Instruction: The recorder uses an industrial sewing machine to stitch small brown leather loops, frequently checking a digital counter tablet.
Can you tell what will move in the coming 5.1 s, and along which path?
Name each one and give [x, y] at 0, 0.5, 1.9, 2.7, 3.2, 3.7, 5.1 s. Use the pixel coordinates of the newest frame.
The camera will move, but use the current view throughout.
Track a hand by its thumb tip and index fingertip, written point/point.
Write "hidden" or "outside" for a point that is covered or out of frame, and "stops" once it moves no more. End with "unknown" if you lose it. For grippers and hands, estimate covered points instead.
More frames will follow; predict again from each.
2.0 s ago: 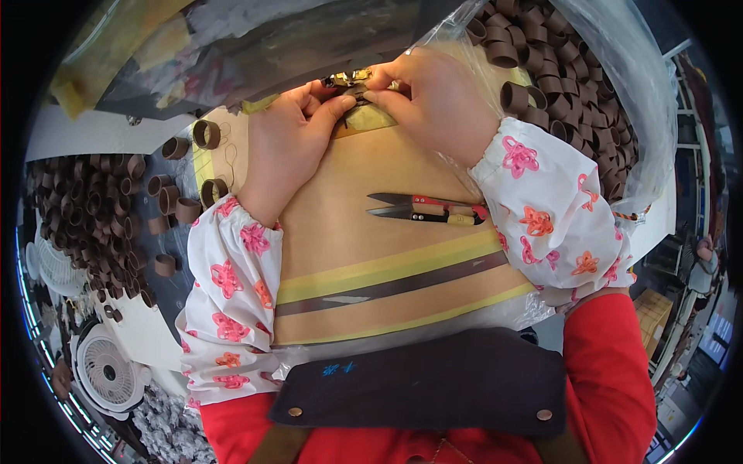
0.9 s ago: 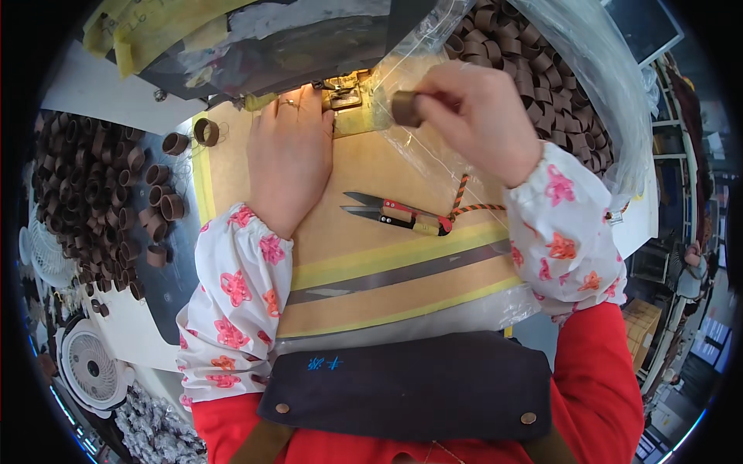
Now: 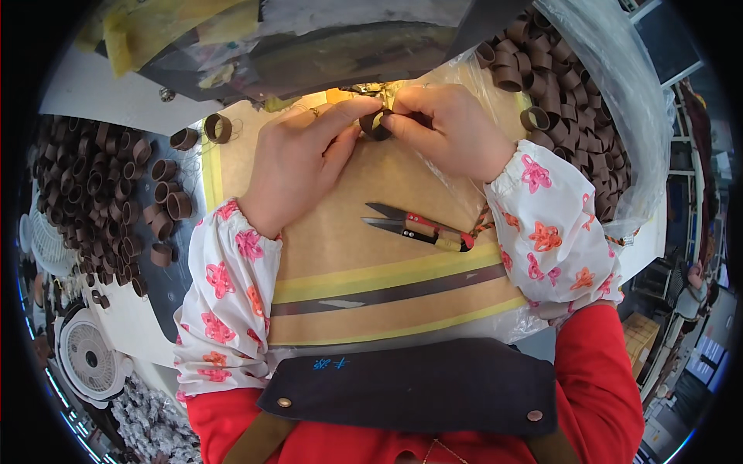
brown leather loop: [375, 123] [366, 125] [367, 107] [364, 105] [375, 120] [376, 138] [370, 106]
left hand: [348, 131]/[366, 107] [351, 128]/[346, 116] [356, 111]/[338, 104] [356, 108]/[337, 104] [377, 144]/[361, 136] [346, 132]/[339, 127] [349, 109]/[339, 102]
right hand: [394, 125]/[405, 125] [379, 133]/[386, 117] [383, 105]/[390, 100] [379, 105]/[388, 96] [381, 130]/[373, 114] [383, 153]/[374, 135] [386, 101]/[388, 96]

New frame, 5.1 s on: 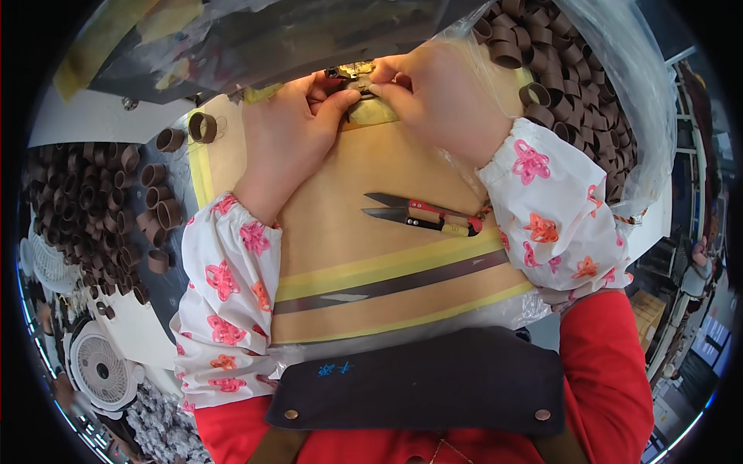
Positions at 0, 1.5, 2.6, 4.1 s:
brown leather loop: [361, 89] [226, 157] stops
brown leather loop: hidden [387, 92] [357, 90] [347, 93]
left hand: [340, 94]/[328, 87] [334, 101]/[327, 83] [351, 99]/[337, 93] [339, 107]/[319, 102]
right hand: [377, 83]/[379, 78] [406, 94]/[410, 75] [383, 91]/[392, 85] [369, 102]/[376, 91]

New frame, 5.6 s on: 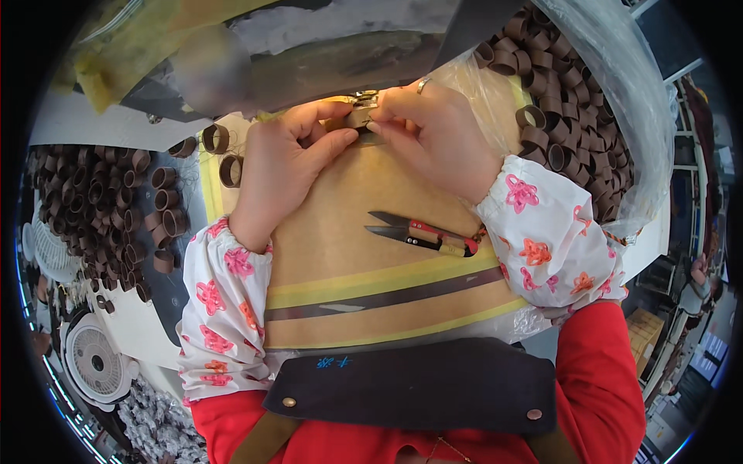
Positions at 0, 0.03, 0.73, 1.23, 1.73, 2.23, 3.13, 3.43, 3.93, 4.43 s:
brown leather loop: [359, 119] [358, 117] [358, 108] [354, 112] [360, 110] [270, 156] [223, 183] stops
brown leather loop: hidden hidden hidden hidden hidden hidden [379, 130] [380, 134] [384, 122] [358, 117]
left hand: [347, 132]/[339, 115] [348, 129]/[338, 114] [348, 113]/[334, 112] [346, 115]/[334, 108] [346, 114]/[332, 109] [257, 164]/[248, 174] [348, 133]/[342, 122] [348, 139]/[353, 127] [349, 142]/[349, 121] [353, 135]/[338, 118]
right hand: [383, 127]/[390, 121] [383, 124]/[390, 119] [377, 109]/[385, 104] [378, 109]/[389, 107] [375, 109]/[385, 98] [483, 129]/[491, 111] [379, 127]/[372, 113] [381, 127]/[376, 116] [393, 118]/[382, 110] [383, 125]/[378, 116]

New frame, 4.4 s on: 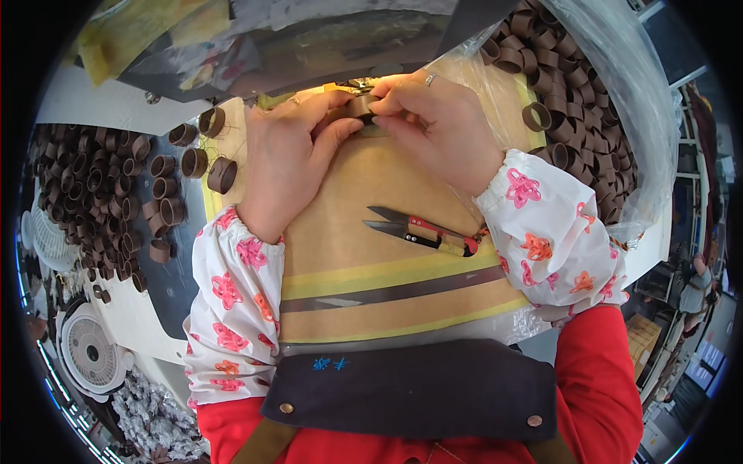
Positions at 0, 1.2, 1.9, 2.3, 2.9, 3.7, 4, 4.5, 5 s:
left hand: [356, 126]/[342, 109] [357, 105]/[339, 99] [357, 103]/[339, 98] [360, 103]/[338, 103] [375, 141]/[359, 138] [351, 127]/[349, 112] [354, 127]/[349, 112] [355, 113]/[336, 115] [349, 109]/[326, 131]
right hand: [388, 117]/[382, 108] [389, 100]/[397, 96] [385, 104]/[396, 100] [387, 99]/[397, 95] [384, 129]/[382, 121] [390, 122]/[393, 110] [391, 127]/[390, 115] [389, 108]/[394, 103] [390, 105]/[396, 100]

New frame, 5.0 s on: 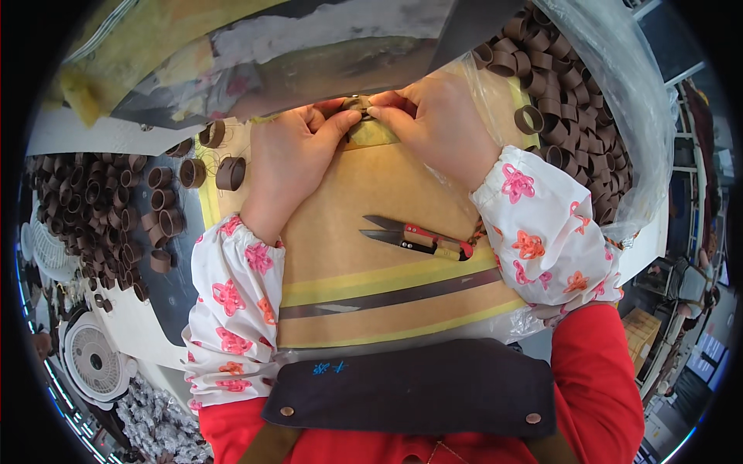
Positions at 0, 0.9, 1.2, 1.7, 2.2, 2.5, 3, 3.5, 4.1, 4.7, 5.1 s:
brown leather loop: [231, 173] [231, 173] [231, 173] [211, 170] [215, 160] [215, 160] hidden hidden hidden hidden [247, 184]
brown leather loop: [358, 107] [352, 110] [357, 107] [287, 149] [287, 147] [278, 144] [258, 146] [281, 143] [290, 142] [294, 153] [297, 153]
brown leather loop: hidden hidden hidden hidden [527, 110] [400, 152] [377, 147] [309, 149] hidden hidden [352, 148]
left hand: [344, 115]/[321, 138] [342, 114]/[327, 116] [350, 111]/[329, 121] [267, 175]/[262, 176] [253, 180]/[261, 169] [238, 180]/[247, 167] [228, 179]/[233, 170] [256, 168]/[258, 157] [269, 166]/[264, 163] stops
right hand: [385, 111]/[390, 106] [368, 111]/[379, 102] [378, 110]/[389, 101] [444, 123]/[450, 109] [531, 117]/[525, 105] [411, 163]/[402, 144] [380, 166]/[375, 140] [291, 168]/[299, 152] [297, 147]/[300, 157] [298, 158]/[308, 167] [346, 162]/[340, 133]

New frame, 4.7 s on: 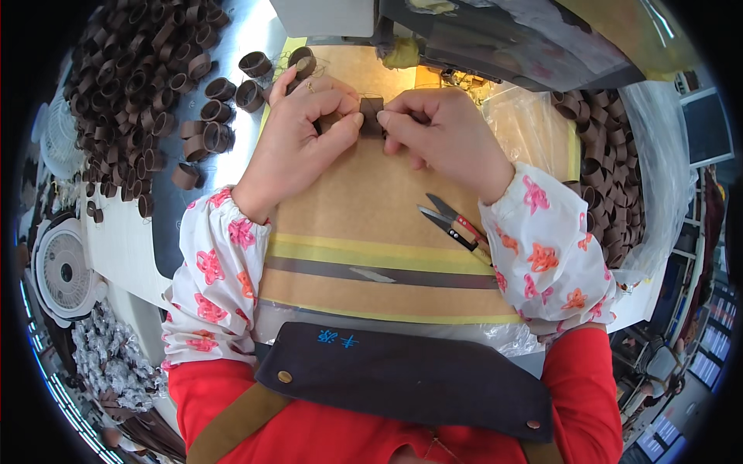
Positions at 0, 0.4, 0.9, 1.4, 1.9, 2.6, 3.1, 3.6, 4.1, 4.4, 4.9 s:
brown leather loop: hidden [319, 126] [309, 95] stops
brown leather loop: [371, 117] [373, 119] [358, 95] [341, 71] [341, 71] [341, 71] [341, 71] [341, 71] hidden hidden hidden
brown leather loop: hidden [432, 131] [448, 112] [447, 106] [443, 99] [439, 96] [444, 96] [439, 116] [440, 115] [441, 114] [445, 97]
left hand: [354, 119]/[347, 121] [349, 116]/[340, 119] [419, 109]/[421, 82] [443, 114]/[430, 97] [438, 102]/[421, 90] [427, 98]/[416, 90] [440, 97]/[421, 87] [425, 134]/[411, 127] [437, 118]/[432, 120] [431, 121]/[425, 111] [428, 100]/[393, 108]
right hand: [384, 119]/[384, 133] [424, 141]/[424, 114] [459, 126]/[455, 107] [465, 118]/[456, 105] [463, 110]/[469, 106] [455, 104]/[462, 99] [458, 105]/[467, 104] [450, 127]/[461, 122] [429, 187]/[421, 177] [461, 129]/[452, 116] [464, 104]/[463, 97]

